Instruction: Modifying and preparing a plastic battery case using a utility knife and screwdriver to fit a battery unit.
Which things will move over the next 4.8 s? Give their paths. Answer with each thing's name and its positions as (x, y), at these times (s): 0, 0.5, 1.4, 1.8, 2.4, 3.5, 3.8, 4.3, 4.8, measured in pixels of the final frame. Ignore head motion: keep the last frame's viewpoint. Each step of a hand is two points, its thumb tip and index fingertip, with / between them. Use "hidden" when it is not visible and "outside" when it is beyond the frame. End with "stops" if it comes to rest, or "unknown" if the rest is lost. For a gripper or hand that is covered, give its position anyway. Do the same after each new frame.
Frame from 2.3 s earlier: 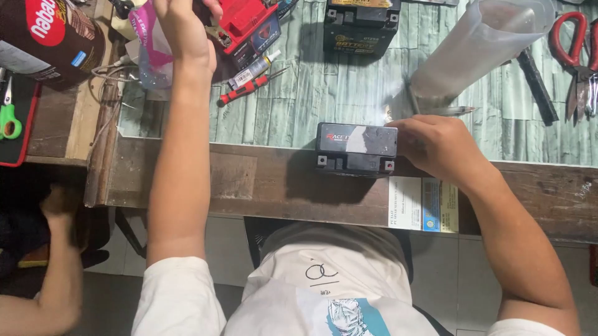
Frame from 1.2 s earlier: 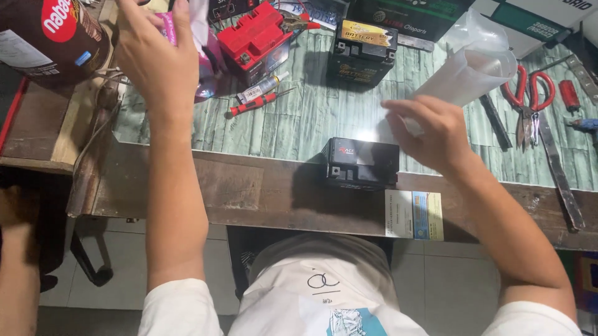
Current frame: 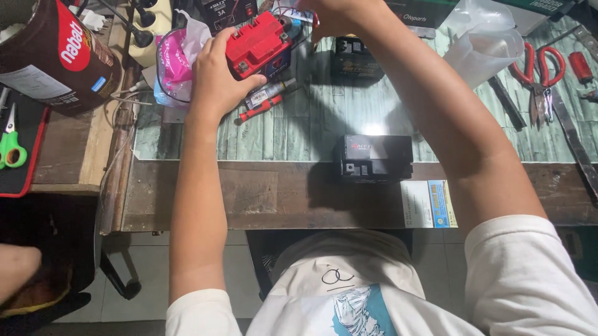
red plastic battery: (259, 47) (243, 58) (417, 89) (390, 131) (378, 168) (385, 168) stops
black Race It battery: (377, 158) (377, 158) (382, 160) (304, 173) (203, 146) (190, 152) stops
red-handled alligator clip: (308, 18) (315, 23) (329, 33) (329, 33) hidden hidden hidden hidden hidden
left hand: (265, 77)/(232, 26) (206, 41)/(206, 24) (374, 193)/(377, 137) (309, 198)/(310, 144) (267, 156)/(231, 133) (365, 159)/(369, 163) (363, 162)/(357, 169) (376, 161)/(360, 166) (378, 166)/(365, 160)
right hand: (315, 37)/(306, 15) (271, 79)/(233, 37) (405, 121)/(426, 57) (391, 154)/(397, 101) (395, 162)/(381, 128) (393, 119)/(383, 122) stops

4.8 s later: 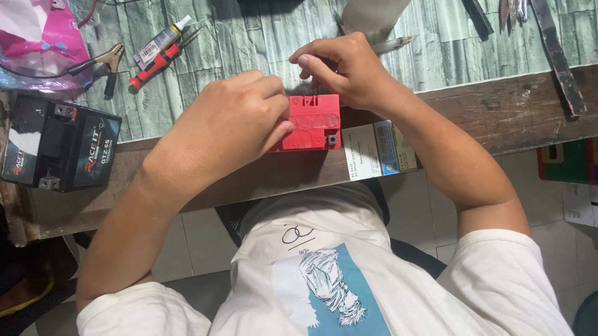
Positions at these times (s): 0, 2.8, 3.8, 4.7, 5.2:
red plastic battery: (304, 123) (291, 130) stops
thin folding metal pry tool: (522, 10) (394, 4) (298, 65) (290, 66) (293, 64)
left hand: (289, 124)/(271, 120) (249, 62)/(254, 60) (272, 72)/(269, 59) (267, 64)/(265, 57) (277, 63)/(278, 56)
right hand: (301, 58)/(293, 65) (401, 5)/outside (291, 63)/(293, 55) (281, 84)/(293, 69) (283, 63)/(288, 56)

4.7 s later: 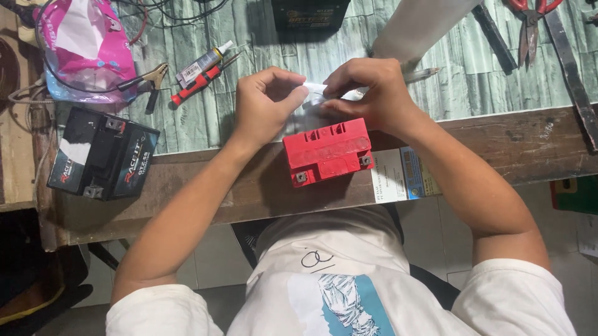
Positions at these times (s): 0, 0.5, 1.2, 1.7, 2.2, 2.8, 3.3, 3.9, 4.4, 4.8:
thin folding metal pry tool: (320, 90) (322, 87) (300, 75) (318, 89) (304, 75) (295, 78) (297, 80) (325, 91) (340, 117) (356, 98)
left hand: (306, 89)/(305, 82) (315, 88)/(318, 82) (286, 66)/(285, 66) (299, 107)/(299, 91) (278, 65)/(276, 62) (274, 62)/(260, 57) (279, 70)/(265, 63) (319, 100)/(294, 97) (280, 64)/(289, 69) (292, 75)/(299, 80)
right hand: (318, 108)/(331, 94) (320, 88)/(327, 83) (329, 75)/(328, 70) (341, 64)/(340, 68) (329, 75)/(333, 78) (319, 90)/(325, 93) (322, 93)/(311, 88) (318, 94)/(316, 86) (340, 111)/(333, 111) (340, 123)/(317, 131)

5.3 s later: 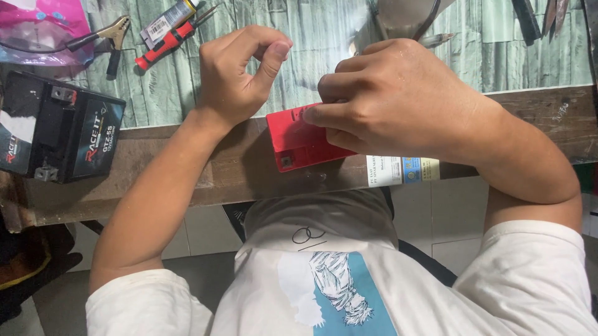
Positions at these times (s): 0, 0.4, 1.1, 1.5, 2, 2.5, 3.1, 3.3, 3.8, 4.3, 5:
red plastic battery: (311, 136) (311, 136) (311, 136) (311, 136) (306, 137) (320, 130) (316, 143) (327, 156) stops
thin folding metal pry tool: (369, 65) (369, 70) (393, 70) (412, 74) (374, 59) (401, 87) (380, 155) (374, 146) (374, 123) (418, 124) (378, 164)
left hand: (282, 41)/(285, 52) (283, 43)/(284, 53) (282, 46)/(284, 54) (274, 48)/(272, 55) (294, 163)/(264, 111) (307, 174)/(261, 105) (336, 210)/(270, 161) (324, 212)/(299, 193) (347, 202)/(315, 130) (343, 197)/(301, 112) (346, 217)/(300, 112)
right hand: (321, 118)/(345, 113) (326, 113)/(335, 115) (323, 116)/(345, 118) (332, 108)/(339, 130) (313, 121)/(334, 113) (390, 96)/(382, 86) (371, 149)/(364, 141) (367, 142)/(353, 133) (361, 116)/(362, 116) (360, 108)/(359, 118) (384, 163)/(381, 162)

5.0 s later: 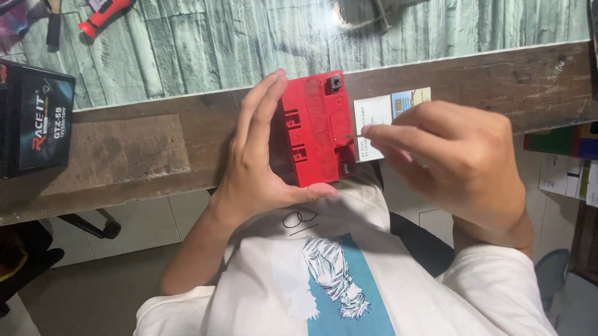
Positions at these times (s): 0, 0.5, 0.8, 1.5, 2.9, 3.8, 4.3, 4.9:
red plastic battery: (318, 129) (320, 130) (319, 130) (312, 129) (301, 122) (311, 132) stops
thin folding metal pry tool: (369, 137) (396, 174) (408, 176) (429, 219) (426, 177) (382, 123) (442, 111) (488, 108)
left hand: (337, 197)/(280, 80) (335, 192)/(283, 85) (336, 192)/(283, 86) (341, 183)/(269, 91) (349, 167)/(253, 110) (325, 170)/(270, 101) (325, 170)/(270, 102) (325, 165)/(271, 102)
right hand: (376, 136)/(373, 134) (365, 182)/(350, 176) (361, 180)/(352, 173) (355, 195)/(339, 178) (394, 158)/(382, 148) (390, 113)/(383, 123) (394, 108)/(374, 115) (389, 116)/(395, 130)

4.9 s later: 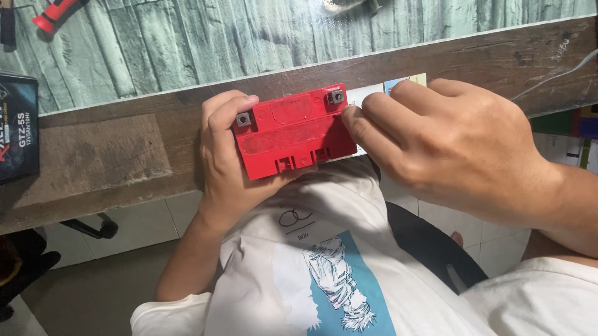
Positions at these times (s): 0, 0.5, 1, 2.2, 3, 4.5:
thin folding metal pry tool: (486, 101) (485, 93) hidden (440, 109) (345, 106) hidden
left hand: (312, 166)/(248, 101) (313, 170)/(249, 105) (314, 168)/(249, 105) (316, 169)/(250, 109) (319, 168)/(249, 104) (338, 158)/(301, 135)
right hand: (377, 111)/(384, 127) (385, 108)/(384, 129) (372, 121)/(373, 134) (339, 120)/(343, 143) (329, 105)/(317, 114) (419, 66)/(400, 58)

